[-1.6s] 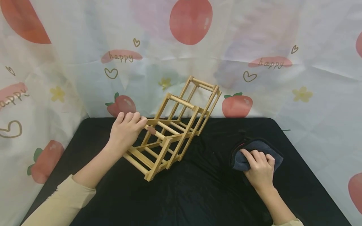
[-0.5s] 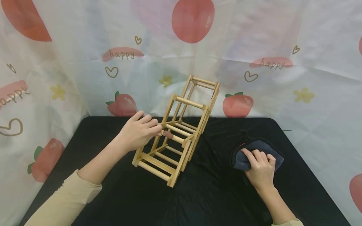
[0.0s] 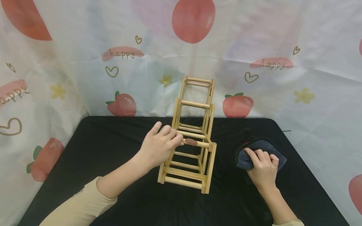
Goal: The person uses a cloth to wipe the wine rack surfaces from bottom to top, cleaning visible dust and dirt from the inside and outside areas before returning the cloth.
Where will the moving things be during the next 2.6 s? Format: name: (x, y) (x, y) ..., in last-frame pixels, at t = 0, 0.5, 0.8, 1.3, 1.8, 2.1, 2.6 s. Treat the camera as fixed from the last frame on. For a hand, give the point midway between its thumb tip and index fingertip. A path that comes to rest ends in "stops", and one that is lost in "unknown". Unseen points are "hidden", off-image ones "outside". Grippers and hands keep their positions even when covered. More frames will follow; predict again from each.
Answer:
wooden folding wine rack: (190, 132) (199, 132) (201, 132) (200, 132) (200, 132) (200, 132) (196, 128)
dark blue cleaning cloth: (260, 155) (262, 155) (263, 156) (265, 156) (265, 156) (270, 156) (278, 154)
left hand: (185, 139) (200, 141) (192, 126) (190, 116) (189, 116) (188, 118) (185, 121)
right hand: (252, 151) (254, 151) (254, 151) (256, 152) (257, 152) (262, 151) (268, 147)

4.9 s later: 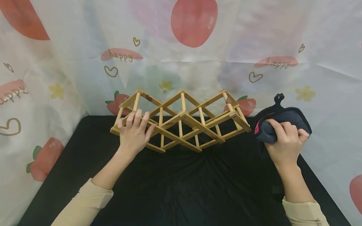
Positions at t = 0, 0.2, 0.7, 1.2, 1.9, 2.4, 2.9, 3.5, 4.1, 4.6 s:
dark blue cleaning cloth: (282, 125) (275, 111) (249, 91) (237, 96) (233, 98) (235, 94) (232, 91) (235, 96) stops
left hand: (160, 118) (144, 116) (133, 120) stops
right hand: (273, 123) (269, 110) (251, 97) (242, 97) (238, 108) (240, 102) (235, 99) (239, 105) (240, 105) (238, 102)

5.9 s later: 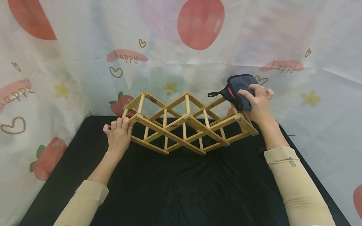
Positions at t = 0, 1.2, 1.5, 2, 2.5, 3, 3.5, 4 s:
dark blue cleaning cloth: (242, 92) (251, 148) (237, 145) (230, 142) (225, 142) (225, 143) (233, 151) (225, 143)
right hand: (244, 96) (254, 149) (239, 148) (228, 139) (224, 139) (225, 138) (234, 147) (225, 138)

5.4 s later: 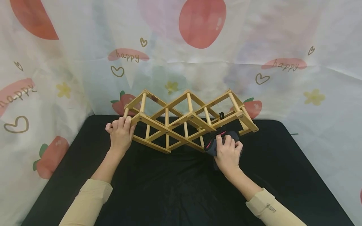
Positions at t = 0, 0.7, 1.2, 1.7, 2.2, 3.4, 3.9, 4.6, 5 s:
dark blue cleaning cloth: (223, 144) (225, 144) (229, 144) (213, 135) (192, 127) (184, 127) (188, 125) (187, 130) (185, 134)
right hand: (224, 140) (224, 141) (230, 144) (215, 134) (185, 127) (176, 126) (180, 123) (179, 128) (177, 132)

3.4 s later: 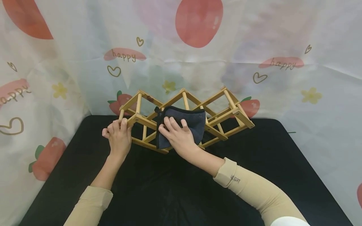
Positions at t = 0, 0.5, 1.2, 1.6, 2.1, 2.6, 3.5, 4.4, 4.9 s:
dark blue cleaning cloth: (181, 127) (185, 125) (184, 130) (182, 134) (190, 129) (185, 132) (187, 130) (176, 98) (165, 95)
right hand: (173, 126) (177, 124) (176, 129) (174, 132) (182, 127) (177, 130) (179, 128) (167, 97) (156, 93)

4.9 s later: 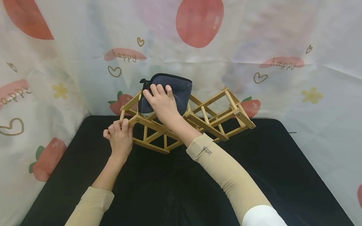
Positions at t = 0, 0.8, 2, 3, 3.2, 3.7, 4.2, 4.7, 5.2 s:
dark blue cleaning cloth: (166, 95) (163, 98) (167, 103) (167, 103) (165, 100) (167, 102) (167, 102) (167, 98) (170, 85)
right hand: (157, 93) (157, 102) (163, 103) (162, 102) (158, 99) (162, 101) (162, 101) (161, 97) (163, 83)

